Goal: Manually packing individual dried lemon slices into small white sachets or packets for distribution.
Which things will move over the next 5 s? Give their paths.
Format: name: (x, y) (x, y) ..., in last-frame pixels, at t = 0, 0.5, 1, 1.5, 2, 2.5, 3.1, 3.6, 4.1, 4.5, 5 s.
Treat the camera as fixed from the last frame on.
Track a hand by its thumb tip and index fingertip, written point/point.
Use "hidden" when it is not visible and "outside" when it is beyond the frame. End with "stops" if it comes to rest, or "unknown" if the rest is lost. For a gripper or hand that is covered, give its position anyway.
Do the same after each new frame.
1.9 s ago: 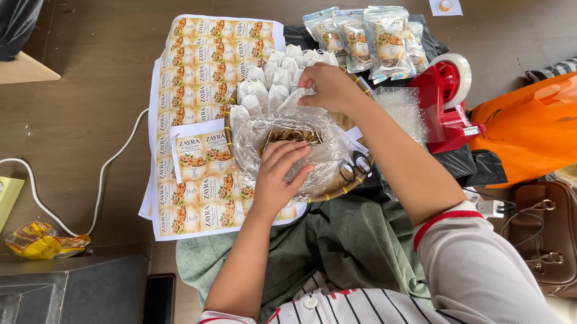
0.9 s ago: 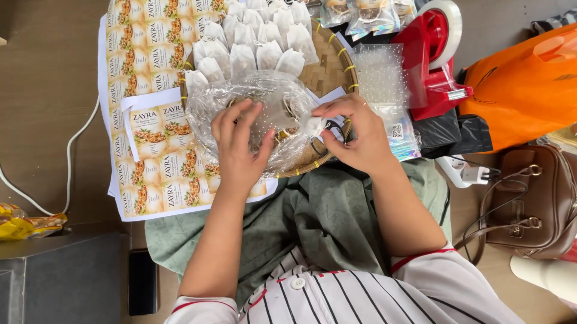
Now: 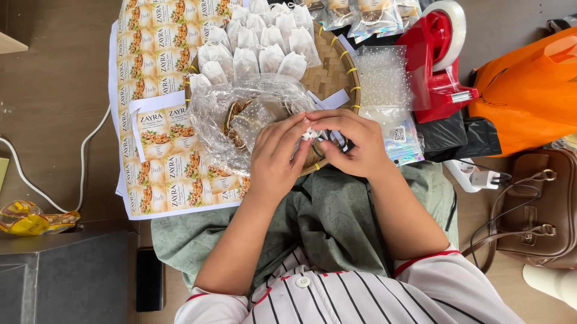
white drawstring tea sachet: (309, 134) (310, 133) (310, 133) (312, 134) (312, 134) (309, 133) (311, 116) (308, 116) (310, 121) hidden hidden
left hand: (311, 135)/(310, 121) (303, 134)/(309, 119) (308, 134)/(307, 120) (310, 136)/(311, 121) (310, 133)/(312, 119) (310, 135)/(305, 126) (317, 139)/(323, 129) (307, 127)/(308, 129) (307, 138)/(308, 137) (307, 141)/(306, 139) (312, 143)/(308, 143)
right hand: (319, 138)/(313, 128) (319, 133)/(319, 134) (313, 142)/(320, 131) (321, 132)/(323, 130) (325, 133)/(323, 130) (327, 136)/(328, 138) (326, 131)/(326, 135) (317, 137)/(318, 140) (320, 135)/(319, 138) (316, 133)/(317, 139) (321, 130)/(320, 133)

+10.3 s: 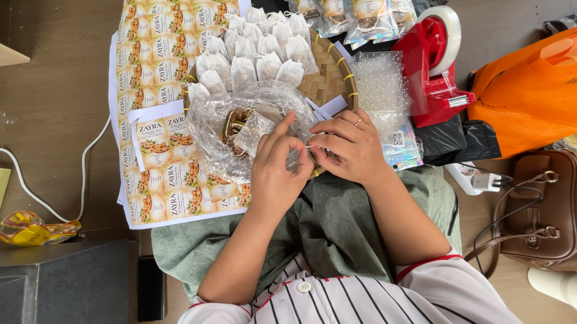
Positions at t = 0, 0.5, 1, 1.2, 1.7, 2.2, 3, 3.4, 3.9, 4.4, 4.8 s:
white drawstring tea sachet: hidden hidden hidden hidden hidden (315, 149) (321, 118) (306, 134) (290, 159) stops
small clear dotted plastic pouch: (253, 132) (253, 132) (253, 132) (253, 132) (253, 132) (261, 135) (249, 155) (261, 161) (268, 168) (267, 166) (269, 162)
left hand: (301, 149)/(299, 152) (311, 146)/(305, 140) (306, 144)/(302, 146) (306, 144)/(300, 149) (300, 144)/(297, 153) (274, 137)/(260, 108) (281, 162)/(250, 120) (297, 174)/(275, 120) (299, 180)/(282, 124) (300, 184)/(282, 127) (284, 167)/(275, 130)
right hand: (316, 140)/(311, 142) (314, 140)/(313, 143) (315, 139)/(312, 144) (314, 140)/(311, 144) (313, 140)/(311, 143) (309, 150)/(304, 137) (333, 121)/(333, 110) (317, 139)/(324, 112) (311, 152)/(300, 141) (302, 158)/(297, 144) (306, 159)/(305, 147)

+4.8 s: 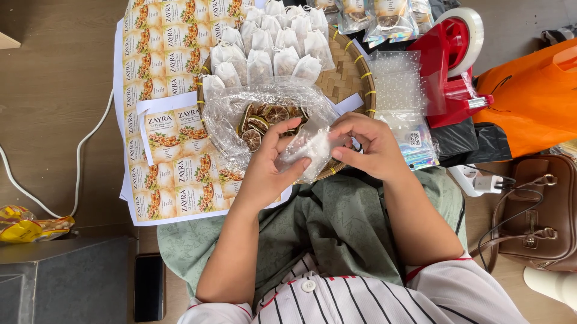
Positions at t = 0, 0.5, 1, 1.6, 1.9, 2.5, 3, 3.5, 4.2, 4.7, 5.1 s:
white drawstring tea sachet: (311, 150) (309, 151) (295, 152) (211, 131) (213, 133) (223, 135) (233, 141) (290, 153) (307, 165) stops
small clear dotted plastic pouch: (307, 153) (306, 151) (292, 151) (211, 130) (214, 129) (224, 132) (236, 138) (291, 148) (308, 157) stops
dried lemon slice: hidden hidden hidden hidden hidden (296, 122) (293, 125) (321, 112) (316, 149) (306, 153) (306, 156)
left hand: (307, 160)/(299, 122) (314, 172)/(300, 125) (305, 170)/(291, 132) (212, 136)/(193, 121) (221, 134)/(198, 120) (233, 137)/(210, 123) (247, 142)/(221, 121) (280, 162)/(280, 127) (298, 164)/(302, 133) (290, 164)/(300, 136) (292, 167)/(300, 137)
right hand: (330, 153)/(330, 140) (329, 151)/(325, 144) (313, 153)/(310, 142) (302, 126)/(290, 126) (302, 140)/(289, 130) (306, 125)/(304, 122) (293, 139)/(292, 133) (339, 112)/(334, 103) (324, 139)/(327, 132) (347, 132)/(317, 138) (321, 158)/(315, 143)

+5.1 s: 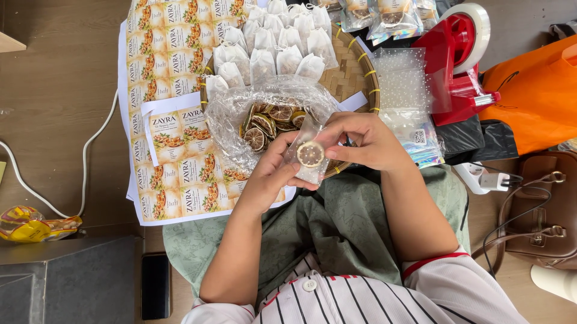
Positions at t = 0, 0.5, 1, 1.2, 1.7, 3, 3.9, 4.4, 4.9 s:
white drawstring tea sachet: (307, 165) (309, 167) (308, 158) (307, 156) (308, 155) (310, 155) (333, 163) (344, 191) (340, 199)
small clear dotted plastic pouch: (310, 153) (312, 155) (311, 155) (311, 155) (312, 154) (314, 151) (329, 155) (343, 184) (339, 194)
dried lemon slice: (310, 154) (310, 160) (309, 161) (310, 164) (310, 168) (312, 169) hidden hidden hidden
left hand: (296, 166)/(304, 135) (296, 165)/(304, 136) (304, 167)/(306, 136) (306, 167)/(307, 137) (306, 166)/(307, 136) (309, 166)/(302, 136) (334, 177)/(325, 144) (342, 195)/(336, 152) (337, 181)/(339, 161)
right hand: (325, 156)/(320, 142) (325, 164)/(323, 153) (323, 164)/(321, 150) (326, 164)/(323, 154) (324, 162)/(317, 157) (331, 155)/(336, 149) (363, 162)/(369, 145) (347, 187)/(336, 175) (357, 185)/(333, 176)

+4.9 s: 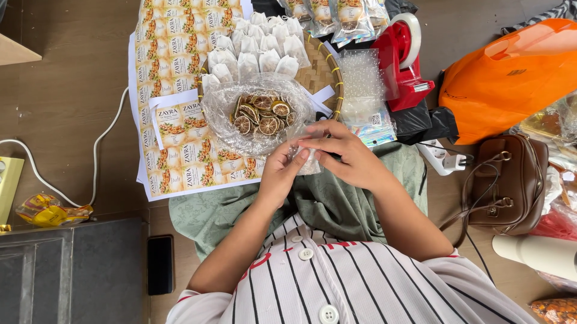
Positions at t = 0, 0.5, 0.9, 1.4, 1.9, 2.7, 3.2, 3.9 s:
white drawstring tea sachet: (307, 162) (306, 161) (306, 158) (310, 159) (312, 153) (313, 151) (309, 154) (312, 160)
small clear dotted plastic pouch: (307, 158) (304, 156) (303, 153) (307, 153) (311, 147) (312, 146) (307, 148) (311, 155)
left hand: (306, 150)/(308, 136) (306, 148)/(307, 135) (300, 144)/(303, 138) (302, 145)/(306, 132) (299, 148)/(296, 142) (299, 149)/(293, 149) (299, 143)/(298, 134) (299, 148)/(299, 138)
right hand: (318, 150)/(299, 141) (312, 155)/(308, 145) (310, 150)/(317, 126) (312, 145)/(316, 133) (317, 140)/(321, 129) (316, 138)/(322, 126) (314, 143)/(318, 132) (322, 154)/(320, 136)

